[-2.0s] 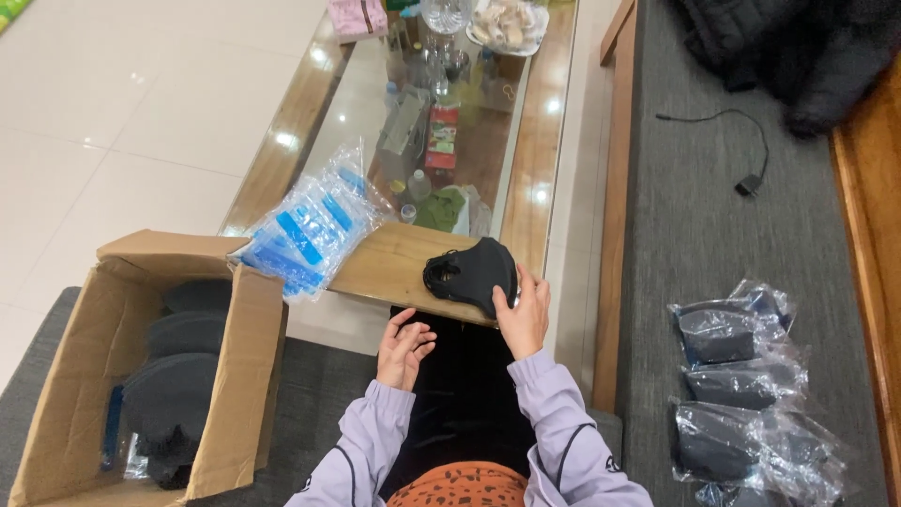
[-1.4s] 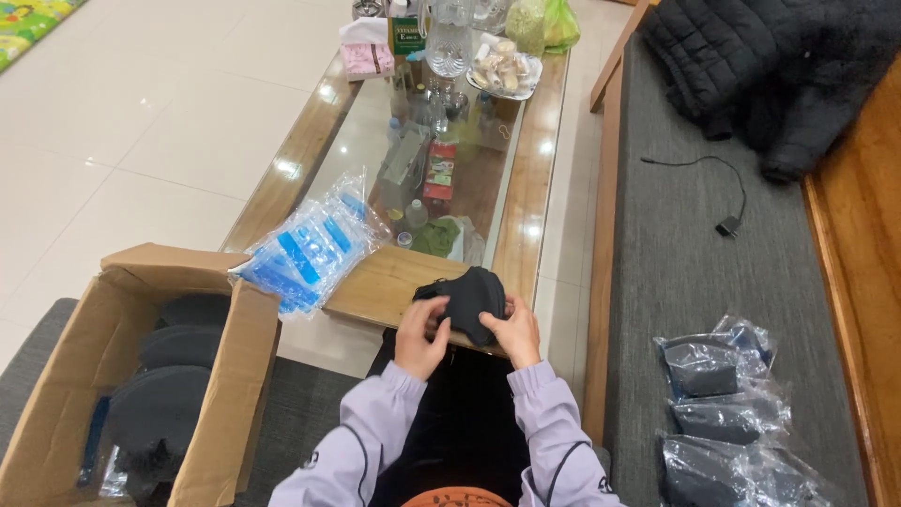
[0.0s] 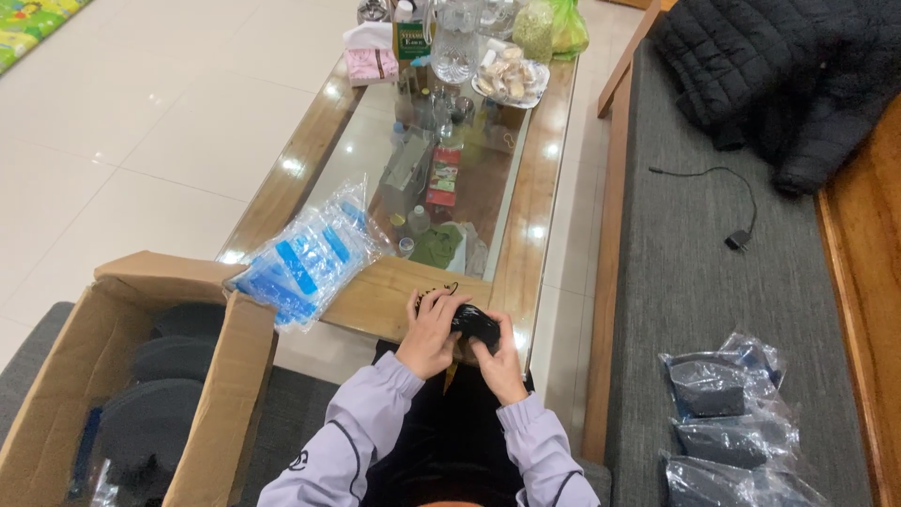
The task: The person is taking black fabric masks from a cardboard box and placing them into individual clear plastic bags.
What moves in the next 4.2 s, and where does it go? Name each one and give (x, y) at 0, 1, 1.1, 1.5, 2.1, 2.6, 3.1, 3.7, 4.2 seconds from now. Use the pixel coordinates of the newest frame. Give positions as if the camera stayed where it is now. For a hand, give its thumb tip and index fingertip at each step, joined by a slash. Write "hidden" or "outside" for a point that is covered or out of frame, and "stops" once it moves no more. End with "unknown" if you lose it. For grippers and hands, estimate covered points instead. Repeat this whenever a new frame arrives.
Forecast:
stack of black fabric masks: (470, 323) (472, 321) (474, 323) (474, 324) (478, 332) (478, 332) (478, 334) (457, 349) (454, 349)
left hand: (458, 336)/(470, 296) (464, 334)/(477, 300) (463, 336)/(479, 303) (461, 338)/(480, 303) (456, 340)/(485, 306) (458, 344)/(488, 308) (455, 343)/(486, 308) (454, 335)/(429, 301) (455, 336)/(447, 312)
right hand: (471, 339)/(482, 314) (473, 338)/(488, 296) (474, 341)/(491, 297) (476, 342)/(488, 304) (476, 346)/(489, 308) (475, 346)/(485, 315) (475, 346)/(480, 321) (456, 351)/(466, 325) (452, 354)/(472, 327)

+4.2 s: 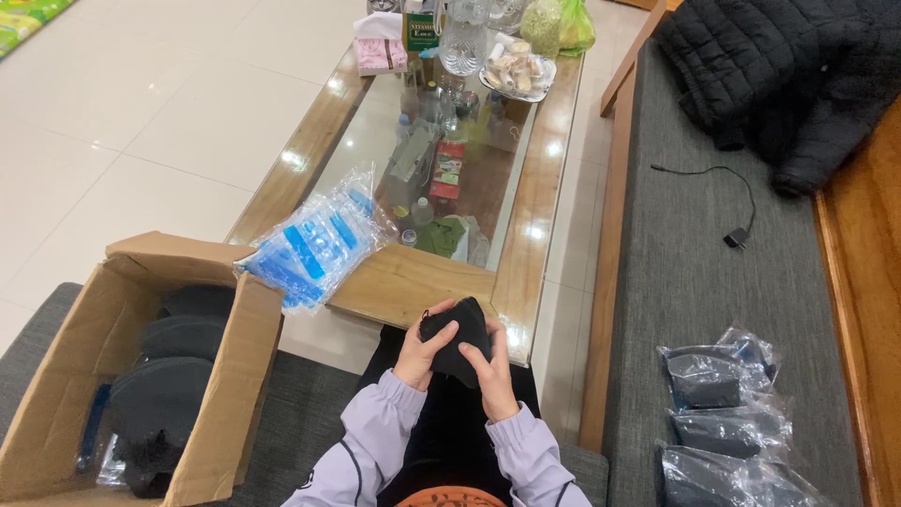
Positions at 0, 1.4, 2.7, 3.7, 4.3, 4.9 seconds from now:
stack of black fabric masks: (459, 338) (490, 316) (483, 322) (480, 326) (485, 330) (467, 349)
clear plastic bag with blue print: hidden (317, 235) (423, 292) (438, 282) (457, 281) (440, 312)
left hand: (461, 325)/(452, 302) (340, 259)/(339, 260) (451, 324)/(445, 312) (459, 328)/(463, 302) (448, 332)/(395, 296) (447, 338)/(429, 303)
right hand: (458, 342)/(477, 317) (490, 312)/(499, 307) (479, 322)/(495, 310) (465, 328)/(476, 313) (484, 316)/(489, 313) (464, 343)/(470, 325)

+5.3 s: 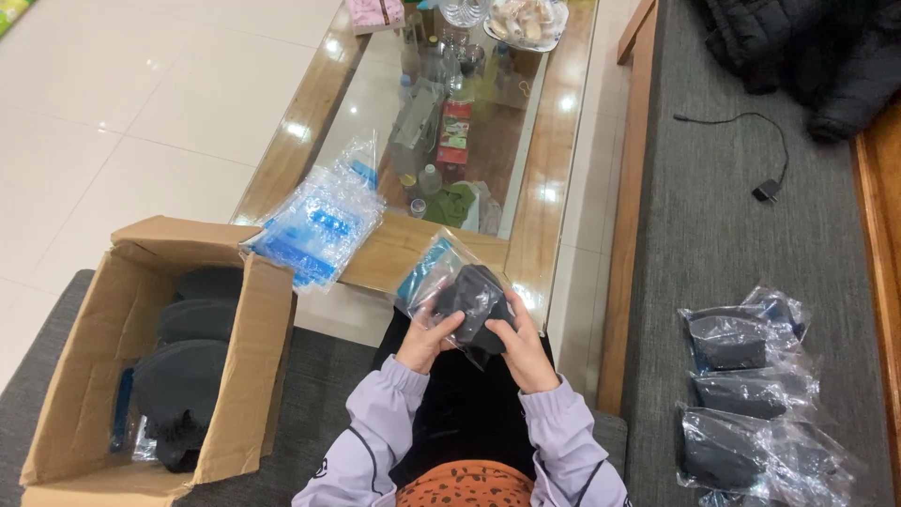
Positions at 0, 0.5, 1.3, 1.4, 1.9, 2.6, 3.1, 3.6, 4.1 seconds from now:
stack of black fabric masks: (473, 306) (473, 296) (468, 335) (467, 335) (427, 302) (483, 289) (493, 297) (501, 302) (503, 301)
clear plastic bag with blue print: (453, 289) (466, 296) (469, 335) (468, 335) (440, 299) (483, 286) (489, 295) (495, 300) (501, 300)
left hand: (468, 312)/(448, 279) (485, 330)/(473, 301) (462, 331)/(457, 314) (463, 331)/(458, 316) (429, 293)/(425, 282) (479, 305)/(474, 256) (479, 309)/(478, 262) (488, 302)/(492, 284) (494, 306)/(498, 286)
right hand: (484, 318)/(498, 288) (490, 309)/(495, 291) (484, 329)/(491, 305) (482, 330)/(488, 304) (515, 305)/(552, 280) (496, 304)/(514, 272) (490, 310)/(503, 276) (491, 311)/(504, 282) (494, 315)/(506, 283)

